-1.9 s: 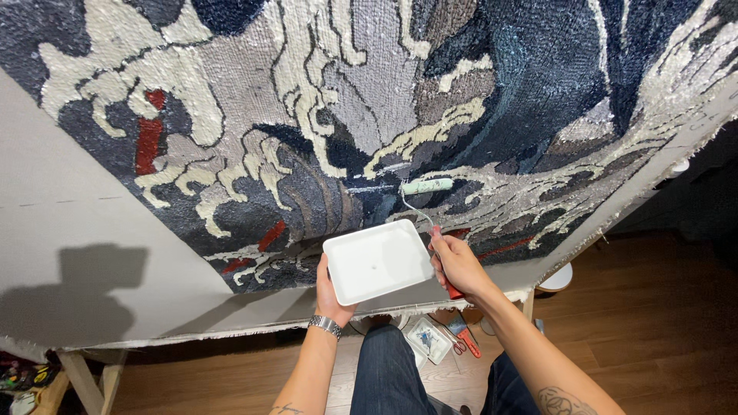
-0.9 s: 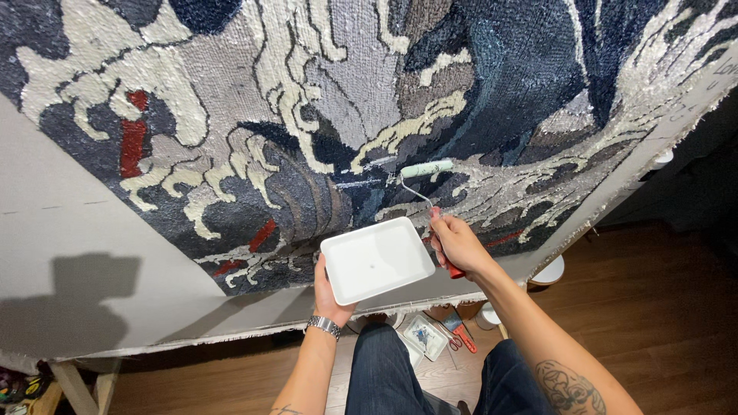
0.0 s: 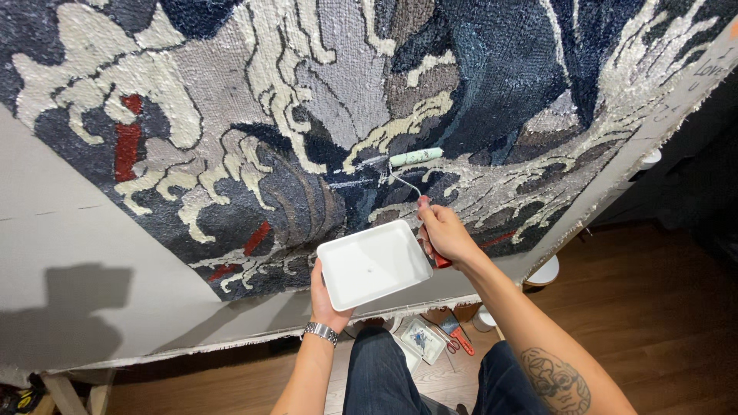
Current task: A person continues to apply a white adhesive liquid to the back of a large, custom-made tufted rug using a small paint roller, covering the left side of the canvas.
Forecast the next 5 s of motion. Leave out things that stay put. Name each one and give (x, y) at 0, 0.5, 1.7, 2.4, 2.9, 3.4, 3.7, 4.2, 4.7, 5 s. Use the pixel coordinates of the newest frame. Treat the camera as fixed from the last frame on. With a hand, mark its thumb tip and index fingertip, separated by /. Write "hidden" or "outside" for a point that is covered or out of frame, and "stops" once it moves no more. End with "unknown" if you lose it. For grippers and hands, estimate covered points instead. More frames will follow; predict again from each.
white rectangular plastic tray: (374, 265) (384, 264) (382, 265) (393, 266) (389, 265) (390, 267) (396, 266) (396, 260) (391, 260) (388, 259)
small red-handled paint roller: (422, 197) (445, 223) (456, 199) (472, 198) (470, 196) (504, 215) (462, 205) (483, 199) (494, 194) (453, 197)
left hand: (320, 257)/(349, 251) (332, 255)/(360, 250) (328, 251)/(358, 249) (342, 251)/(368, 248) (337, 250)/(363, 248) (338, 252)/(365, 249) (342, 253)/(370, 249) (341, 247)/(369, 241) (337, 246)/(366, 242) (334, 247)/(362, 242)
right hand: (422, 203)/(418, 223) (445, 234)/(440, 252) (454, 209)/(450, 224) (472, 203)/(468, 226) (470, 204)/(464, 221) (508, 232)/(512, 230) (469, 215)/(470, 211) (485, 210)/(485, 205) (501, 206)/(503, 201) (460, 210)/(460, 206)

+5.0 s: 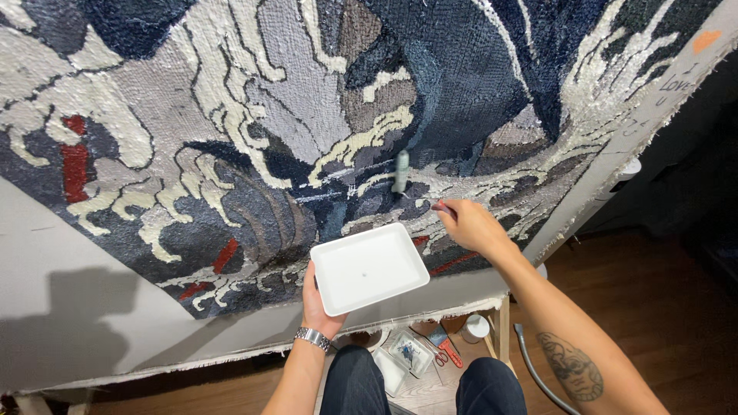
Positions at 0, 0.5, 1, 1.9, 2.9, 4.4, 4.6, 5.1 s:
white rectangular plastic tray: (369, 269) (356, 270) (350, 272) (339, 275) (320, 277) (314, 274) (316, 275) (309, 274)
small red-handled paint roller: (434, 205) (458, 206) (393, 208) (405, 215) (384, 210) (401, 217) (409, 219) (362, 206)
left hand: (313, 258)/(343, 252) (299, 261)/(330, 256) (292, 264)/(323, 256) (281, 267)/(314, 259) (259, 272)/(292, 263) (255, 272)/(288, 264) (255, 272)/(288, 264) (248, 273)/(281, 263)
right hand: (441, 218)/(442, 214) (463, 218)/(465, 214) (405, 219)/(407, 217) (412, 226)/(411, 225) (385, 219)/(377, 227) (404, 232)/(402, 234) (414, 233)/(414, 233) (367, 219)/(369, 217)

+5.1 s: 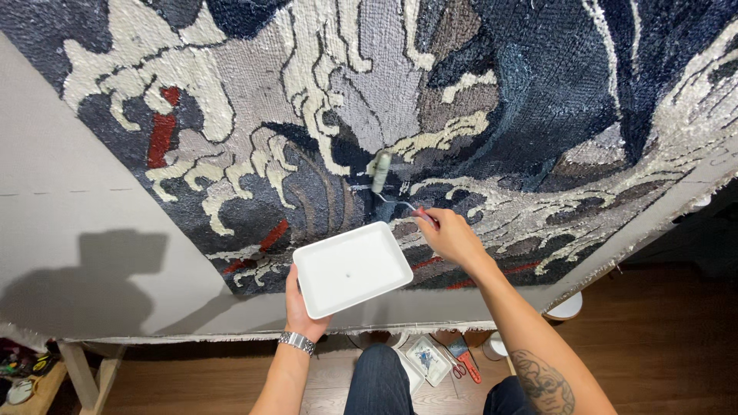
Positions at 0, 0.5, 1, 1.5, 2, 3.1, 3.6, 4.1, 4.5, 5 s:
white rectangular plastic tray: (352, 270) (350, 276) (333, 278) (317, 281) (309, 282) (309, 280) (308, 278) (311, 281) (316, 283) (317, 281)
small red-handled paint roller: (413, 209) (411, 210) (401, 229) (384, 221) (379, 213) (380, 220) (399, 259) (416, 235) (399, 218) (402, 212)
left hand: (294, 261)/(324, 255) (291, 267)/(322, 259) (275, 272)/(306, 264) (259, 278)/(289, 265) (250, 280)/(280, 267) (250, 280)/(280, 266) (246, 276)/(279, 266) (248, 279)/(280, 266) (254, 280)/(287, 268) (254, 281)/(287, 267)
right hand: (417, 223)/(418, 221) (412, 225)/(414, 222) (404, 241)/(399, 246) (383, 232)/(377, 242) (377, 220)/(368, 231) (378, 229)/(373, 241) (406, 274)/(402, 281) (428, 269)/(431, 246) (410, 255)/(407, 224) (413, 247)/(411, 216)

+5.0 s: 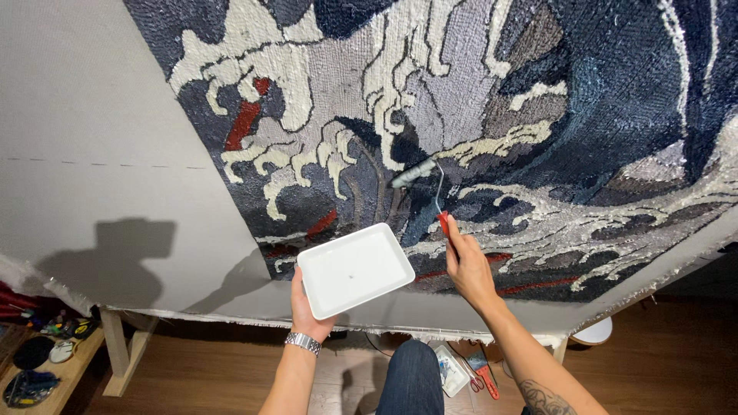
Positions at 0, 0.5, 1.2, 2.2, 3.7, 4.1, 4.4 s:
white rectangular plastic tray: (355, 271) (354, 270) (347, 268) (339, 271) (343, 264) (349, 263) (353, 261)
small red-handled paint roller: (441, 212) (442, 214) (430, 211) (426, 234) (427, 203) (430, 219) (427, 197)
left hand: (297, 264)/(327, 255) (296, 263)/(326, 254) (288, 263)/(319, 255) (280, 265)/(311, 257) (284, 257)/(316, 251) (290, 254)/(322, 248) (295, 253)/(326, 245)
right hand: (449, 248)/(450, 217) (449, 248)/(449, 220) (427, 246)/(435, 218) (418, 264)/(430, 240) (425, 236)/(433, 209) (429, 250)/(435, 224) (429, 231)/(434, 203)

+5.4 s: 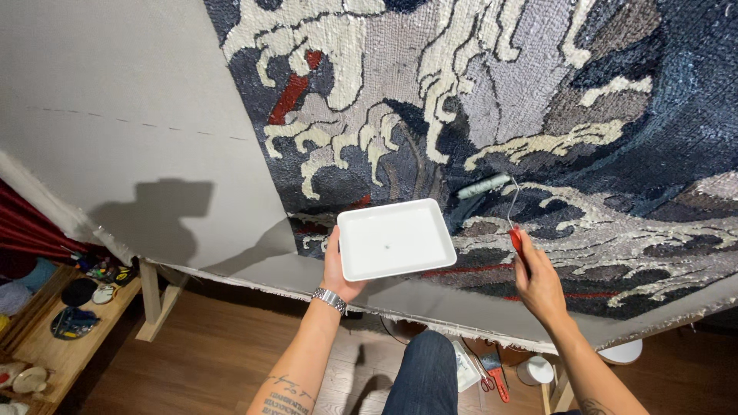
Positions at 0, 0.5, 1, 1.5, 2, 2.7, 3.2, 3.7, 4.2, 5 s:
white rectangular plastic tray: (395, 240) (394, 237) (387, 241) (384, 244) (385, 245) (382, 247) (388, 249) stops
small red-handled paint roller: (512, 227) (474, 176) (505, 214) (455, 149) (491, 219) (507, 215) (508, 203) (501, 239) (516, 186) (524, 177)
left hand: (336, 222)/(371, 222) (333, 223)/(368, 222) (331, 226)/(361, 222) (327, 231)/(358, 227) (328, 230)/(360, 228) (326, 232)/(356, 228) (333, 232)/(362, 230) stops
right hand: (516, 261)/(520, 232) (484, 211)/(485, 180) (509, 250)/(514, 220) (463, 187)/(466, 155) (488, 252)/(496, 224) (503, 247)/(510, 219) (496, 233)/(511, 206) (492, 268)/(505, 245) (500, 219)/(516, 191) (511, 211)/(527, 184)

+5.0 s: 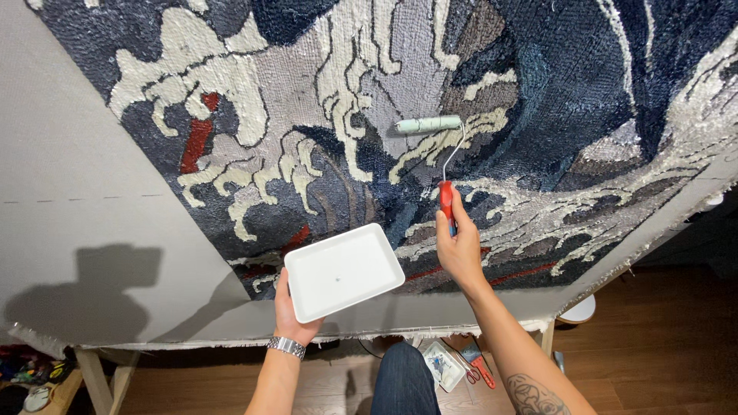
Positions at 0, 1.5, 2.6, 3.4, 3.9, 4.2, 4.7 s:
white rectangular plastic tray: (344, 273) (345, 274) (342, 278) (348, 281) (359, 284) (363, 281) (370, 281)
small red-handled paint roller: (445, 181) (540, 139) (570, 140) (524, 206) (519, 199) (522, 194) (519, 185)
left hand: (285, 268)/(315, 260) (289, 267)/(318, 258) (287, 270)/(315, 261) (292, 271)/(322, 263) (304, 272)/(333, 265) (307, 270)/(337, 264) (315, 266)/(343, 259)
right hand: (441, 214)/(450, 187) (484, 151)/(481, 138) (517, 150)/(522, 136) (504, 220)/(506, 227) (515, 226)/(508, 225) (518, 223)/(515, 208) (515, 215)/(522, 197)

